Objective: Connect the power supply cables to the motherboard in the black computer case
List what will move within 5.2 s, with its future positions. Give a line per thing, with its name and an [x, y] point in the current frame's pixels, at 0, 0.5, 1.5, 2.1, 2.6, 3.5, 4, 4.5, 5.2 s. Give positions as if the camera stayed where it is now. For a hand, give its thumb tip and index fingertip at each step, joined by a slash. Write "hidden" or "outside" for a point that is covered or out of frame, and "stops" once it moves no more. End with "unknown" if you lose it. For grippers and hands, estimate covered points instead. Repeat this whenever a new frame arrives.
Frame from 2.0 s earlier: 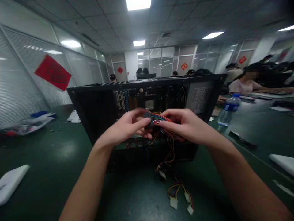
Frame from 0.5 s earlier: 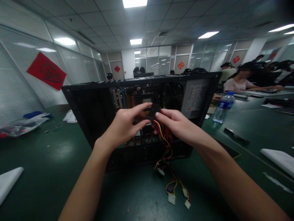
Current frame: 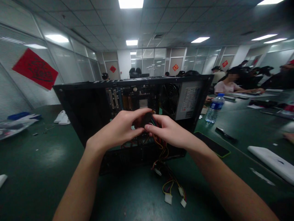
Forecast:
multicolored power supply cable bundle with black connector: [156, 131] [154, 133] [143, 127] [145, 135] [145, 135] [146, 134] [146, 134] stops
left hand: [144, 129]/[153, 111] [144, 132]/[153, 116] [136, 117]/[136, 120] [142, 129]/[138, 135] [141, 128]/[138, 132] [140, 128]/[138, 131] [142, 125]/[138, 128] [143, 126]/[139, 128] [141, 124]/[137, 127]
right hand: [144, 128]/[145, 129] [142, 127]/[142, 132] [142, 112]/[142, 114] [145, 127]/[143, 125] [145, 127]/[145, 124] [147, 127]/[146, 124] [148, 126]/[148, 122] [151, 125]/[149, 124] [151, 125]/[148, 126]

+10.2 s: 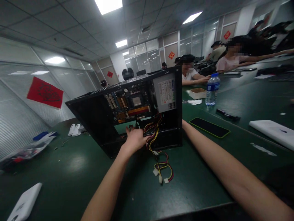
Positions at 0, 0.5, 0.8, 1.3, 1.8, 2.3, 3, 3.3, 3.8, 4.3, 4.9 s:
multicolored power supply cable bundle with black connector: [151, 131] [142, 116] [138, 116] [135, 115] [137, 115] [138, 114] [135, 123] [137, 118] [137, 117] [140, 118] [139, 123]
left hand: [150, 135]/[143, 136] [136, 116]/[133, 122] [131, 114]/[133, 120] [130, 110]/[137, 104] [131, 123]/[139, 117] [126, 112]/[135, 114] [123, 121]/[125, 108] [126, 116]/[126, 109] [132, 118]/[123, 100] [128, 123]/[125, 109] [132, 123]/[125, 105]

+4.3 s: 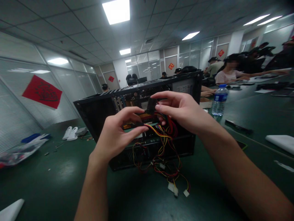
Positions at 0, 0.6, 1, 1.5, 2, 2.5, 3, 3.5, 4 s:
multicolored power supply cable bundle with black connector: [163, 125] [162, 131] [162, 137] [163, 140] [162, 137] [154, 138] [151, 144] [159, 128] [161, 130]
left hand: [148, 130]/[144, 113] [152, 130]/[146, 108] [155, 137]/[149, 110] [154, 135]/[149, 113] [153, 136]/[148, 111] [144, 129]/[143, 123] [144, 133]/[143, 129] [146, 129]/[140, 127] [147, 128]/[142, 125]
right hand: [154, 108]/[149, 100] [148, 115]/[141, 107] [149, 127]/[137, 117] [150, 133]/[136, 122] [147, 130]/[138, 122] [146, 121]/[138, 115] [139, 144]/[143, 145] [151, 113]/[147, 112] [149, 118]/[146, 116]

